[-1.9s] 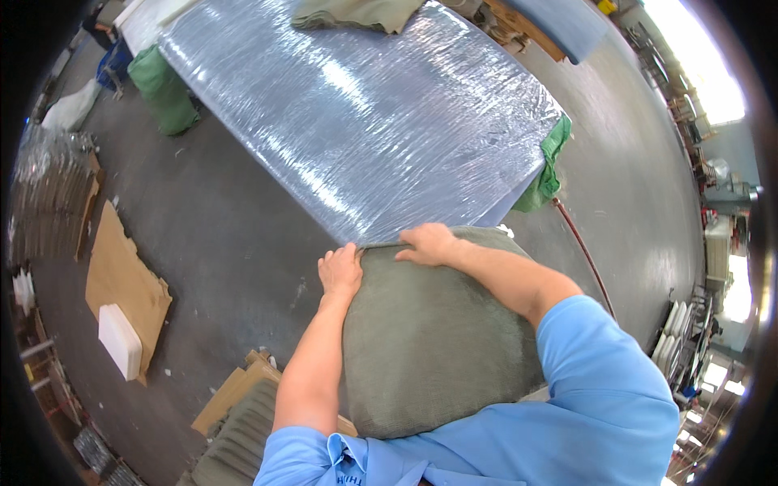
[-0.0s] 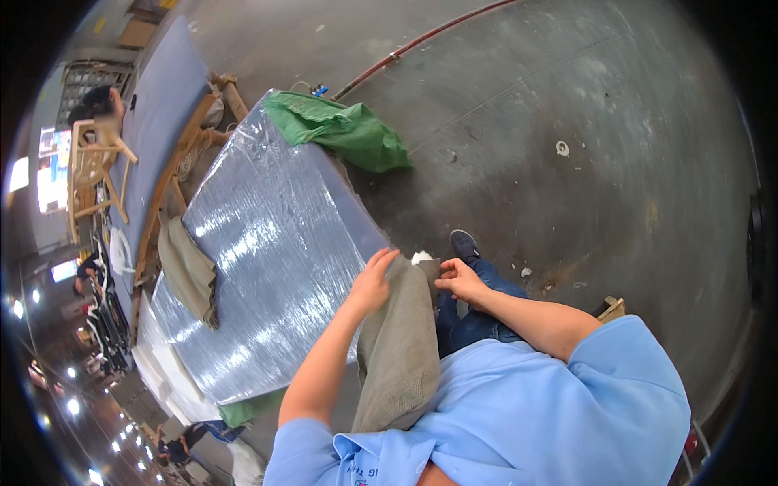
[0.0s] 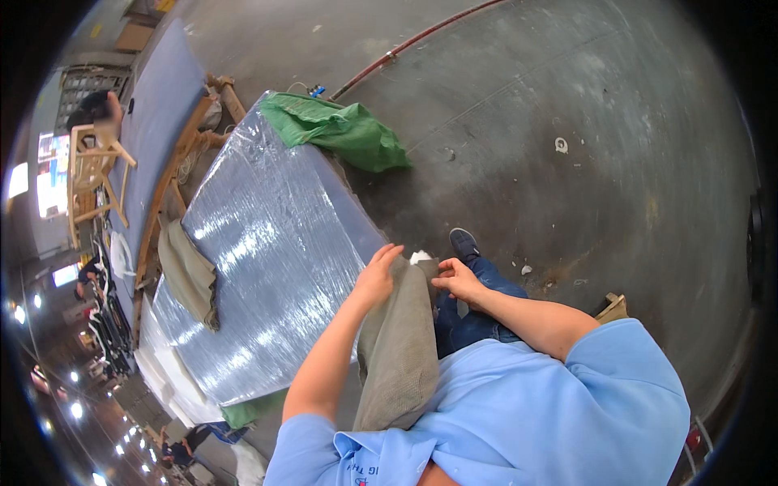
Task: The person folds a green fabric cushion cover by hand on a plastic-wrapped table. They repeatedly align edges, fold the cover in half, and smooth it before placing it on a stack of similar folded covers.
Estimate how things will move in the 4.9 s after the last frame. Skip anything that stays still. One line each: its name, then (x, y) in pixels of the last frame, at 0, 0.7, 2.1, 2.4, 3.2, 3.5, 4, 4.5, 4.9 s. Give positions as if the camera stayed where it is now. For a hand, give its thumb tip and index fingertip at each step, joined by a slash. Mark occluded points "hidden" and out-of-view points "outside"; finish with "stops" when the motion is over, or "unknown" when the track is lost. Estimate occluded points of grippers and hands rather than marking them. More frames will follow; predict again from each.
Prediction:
olive green fabric-covered cushion: (400, 346) (385, 361) (430, 376) (426, 370) (430, 360) (437, 356) (453, 345) (444, 361) (446, 347)
left hand: (388, 271)/(401, 244) (388, 283)/(388, 279) (430, 259)/(431, 248) (430, 257)/(427, 254) (392, 303)/(381, 302) (385, 294)/(381, 296) (384, 286)/(381, 288) (381, 318)/(375, 317) (370, 311)/(370, 311)
right hand: (431, 281)/(437, 267) (421, 298)/(429, 299) (430, 275)/(437, 282) (431, 276)/(435, 284) (427, 244)/(438, 257) (400, 278)/(410, 266) (401, 273)/(406, 263) (383, 288)/(389, 280) (376, 282)/(383, 274)

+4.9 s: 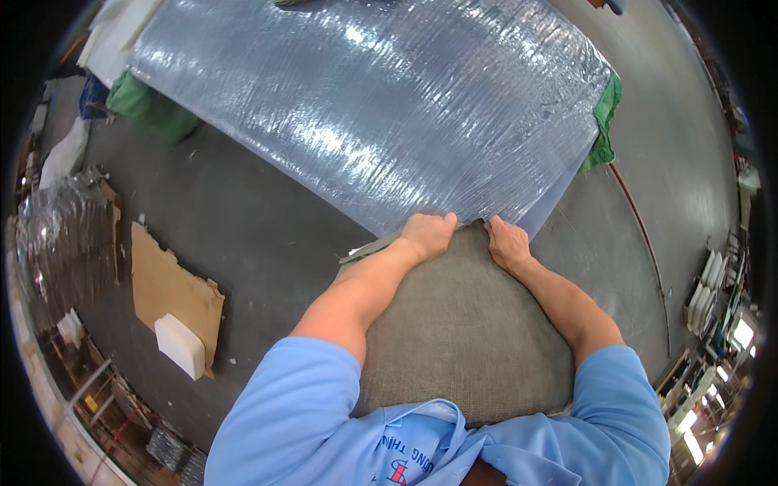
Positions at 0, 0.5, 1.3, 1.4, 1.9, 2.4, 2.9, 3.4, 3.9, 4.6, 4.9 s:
olive green fabric-covered cushion: (464, 330) (433, 314) (497, 300) (489, 299) (492, 274) (516, 247) (506, 238) (504, 213) (502, 236) (504, 237) (505, 244)
left hand: (448, 227)/(444, 226) (352, 283)/(356, 278) (393, 314)/(406, 296) (384, 309)/(390, 293) (421, 271)/(404, 249) (453, 283)/(444, 267) (435, 278)/(436, 271) (423, 269)/(423, 260) (413, 281)/(425, 262) (391, 277)/(408, 258) (406, 285)/(417, 264)
right hand: (486, 224)/(493, 227) (482, 220)/(490, 219) (442, 246)/(424, 231) (405, 257)/(379, 249) (393, 244)/(395, 238) (422, 254)/(423, 248) (414, 255)/(418, 246) (414, 247)/(415, 234) (398, 273)/(408, 247) (399, 259)/(403, 247) (395, 266)/(399, 251)

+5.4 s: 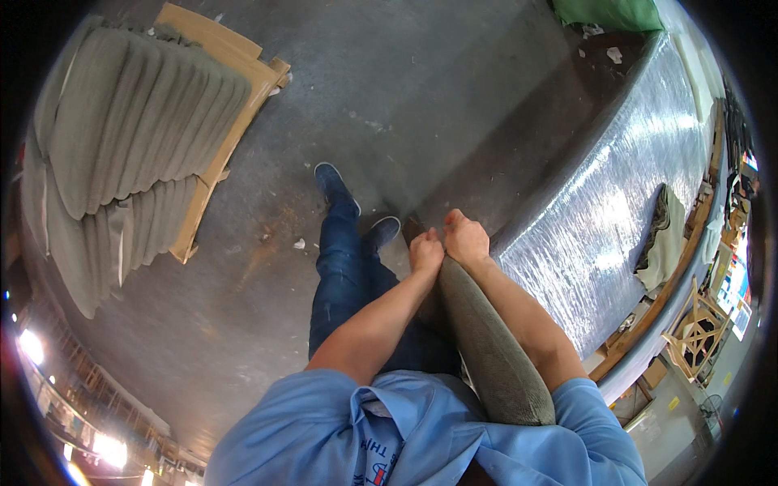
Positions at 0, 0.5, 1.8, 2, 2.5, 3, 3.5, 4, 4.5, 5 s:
olive green fabric-covered cushion: (495, 346) (489, 344) (479, 354) (492, 367) (560, 405) (547, 365) (538, 377) (547, 376) (547, 356) (582, 410)
left hand: (432, 225)/(435, 236) (437, 233)/(432, 240) (438, 243)/(444, 257) (479, 244)/(486, 254) (689, 307)/(678, 311) (666, 270)/(654, 272) (662, 284)/(646, 283) (669, 285)/(651, 282) (674, 267)/(661, 271) (694, 324)/(693, 275)
right hand: (446, 227)/(450, 221) (444, 230)/(450, 220) (453, 222)/(461, 222) (507, 222)/(505, 231) (709, 320)/(692, 303) (674, 295)/(664, 286) (682, 286)/(658, 279) (675, 284)/(651, 286) (666, 266)/(644, 262) (696, 348)/(701, 287)

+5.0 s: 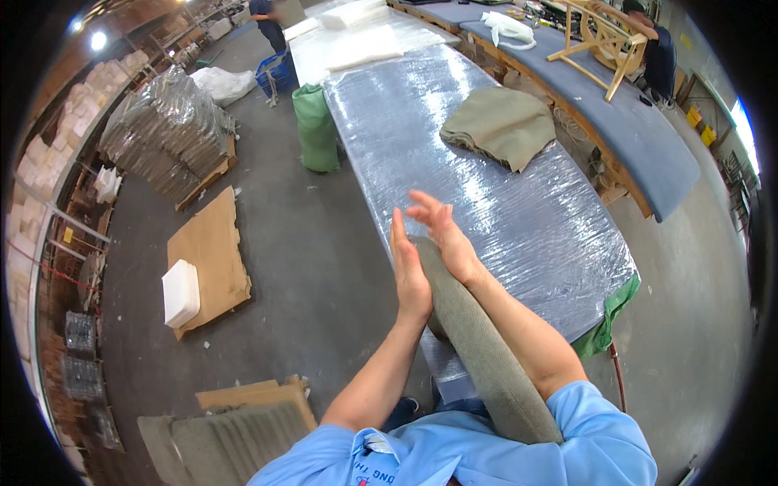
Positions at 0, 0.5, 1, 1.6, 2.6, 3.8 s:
olive green fabric-covered cushion: (484, 345) (483, 331) (485, 339) (498, 335) (490, 331) (467, 334)
left hand: (398, 239)/(398, 212) (390, 218)/(401, 194) (402, 187)/(401, 173) (433, 234)/(420, 201) (421, 225)/(414, 198) (397, 224)/(424, 238)
right hand: (446, 202)/(411, 194) (452, 206)/(423, 193) (434, 178)/(406, 161) (465, 196)/(420, 181) (490, 211)/(433, 191) (410, 195)/(422, 208)

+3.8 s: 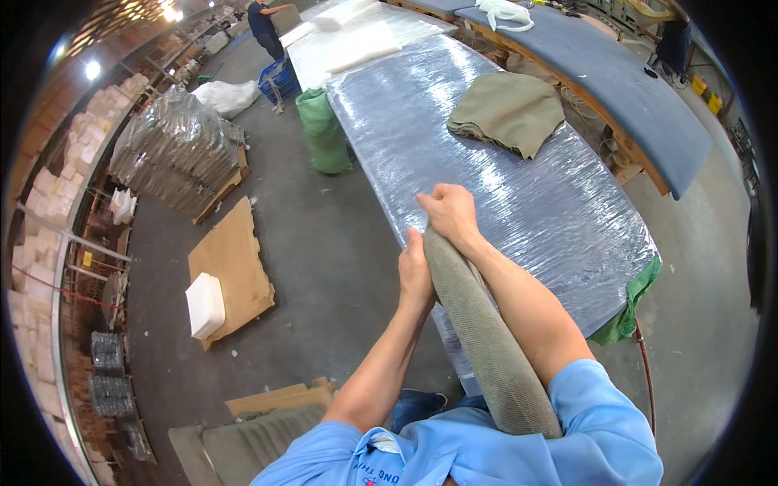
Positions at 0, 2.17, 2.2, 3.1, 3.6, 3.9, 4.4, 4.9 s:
olive green fabric-covered cushion: (486, 334) (474, 322) (474, 324) (518, 315) (508, 304) (480, 304) (535, 382) (529, 377)
left hand: (408, 228)/(437, 239) (439, 333)/(463, 327) (436, 334)/(462, 327) (514, 245)/(486, 208) (529, 193)/(520, 182) (435, 194)/(430, 193) (434, 352)/(439, 348) (437, 369)/(444, 363)
right hand: (419, 195)/(432, 208) (479, 328)/(484, 286) (475, 332)/(481, 293) (544, 214)/(557, 176) (515, 356)/(505, 364) (534, 344)/(525, 348) (664, 332)/(647, 348) (578, 335)/(587, 318)

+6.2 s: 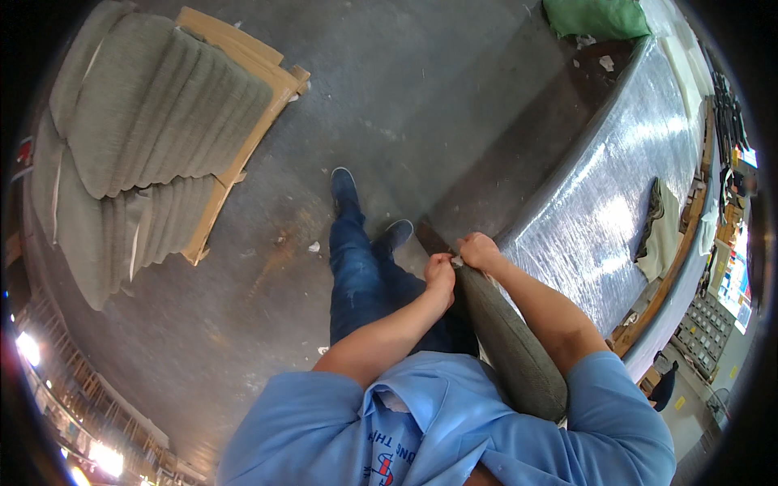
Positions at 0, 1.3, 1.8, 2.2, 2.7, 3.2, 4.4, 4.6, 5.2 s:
olive green fabric-covered cushion: (512, 344) (488, 347) (492, 343) (495, 342) (497, 339) (495, 334) (526, 357) (552, 377) (585, 347)
left hand: (443, 252)/(449, 251) (422, 246)/(438, 261) (428, 254)/(438, 266) (414, 254)/(433, 265) (419, 247)/(436, 257) (424, 230)/(435, 242) (586, 243)/(585, 260) (640, 292)/(644, 288) (670, 298)/(665, 295)
right hand: (452, 242)/(461, 244) (445, 238)/(452, 243) (433, 235)/(448, 245) (434, 231)/(449, 245) (438, 244)/(443, 248) (437, 251)/(440, 252) (606, 218)/(598, 230) (677, 271)/(662, 279) (686, 326)/(671, 322)

